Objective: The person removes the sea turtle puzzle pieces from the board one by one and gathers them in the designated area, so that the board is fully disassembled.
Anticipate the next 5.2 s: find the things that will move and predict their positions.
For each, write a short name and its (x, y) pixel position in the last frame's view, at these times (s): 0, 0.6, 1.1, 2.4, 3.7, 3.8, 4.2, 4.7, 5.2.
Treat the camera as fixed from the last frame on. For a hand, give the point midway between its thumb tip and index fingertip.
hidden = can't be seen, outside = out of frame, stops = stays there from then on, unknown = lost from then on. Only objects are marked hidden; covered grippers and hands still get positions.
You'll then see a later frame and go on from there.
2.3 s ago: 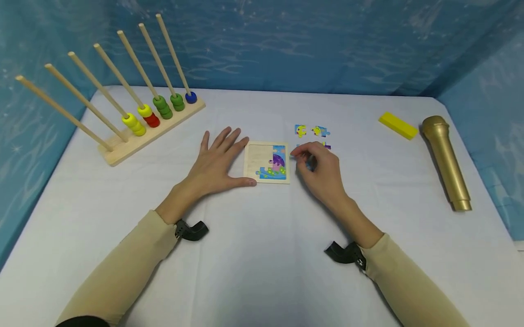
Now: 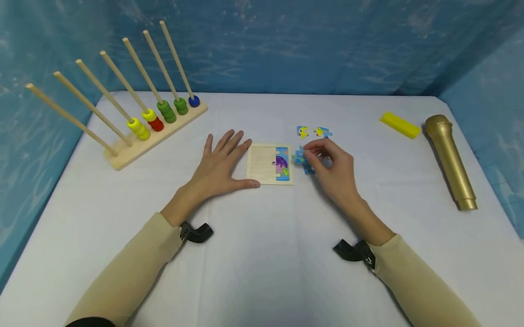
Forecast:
blue and green puzzle edge piece: (300, 158) (327, 166) stops
blue puzzle corner piece with purple tab: (282, 153) (282, 153) (282, 153) (282, 153) (281, 152) (281, 153) (281, 152) (280, 153) (289, 142)
right hand: (313, 152) (341, 160) (338, 155) (292, 155) (292, 154) (292, 154) (292, 154) (294, 150) (304, 139)

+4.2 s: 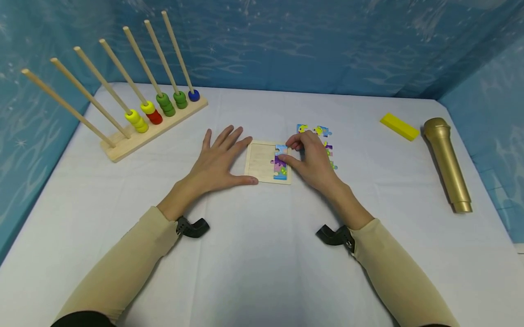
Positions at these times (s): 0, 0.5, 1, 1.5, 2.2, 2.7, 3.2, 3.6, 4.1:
blue puzzle corner piece with purple tab: (281, 150) (280, 151) (289, 140) (338, 127) (343, 133) stops
right hand: (292, 152) (294, 148) (304, 137) (350, 118) (350, 129) (352, 124) (301, 148) (289, 164) (290, 163)

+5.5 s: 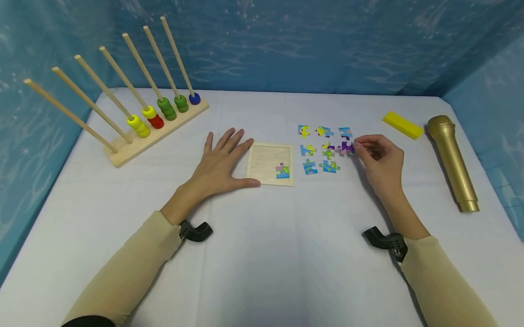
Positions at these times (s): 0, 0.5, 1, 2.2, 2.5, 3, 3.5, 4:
right hand: (363, 142) (369, 141) (324, 157) (295, 177) (293, 177) stops

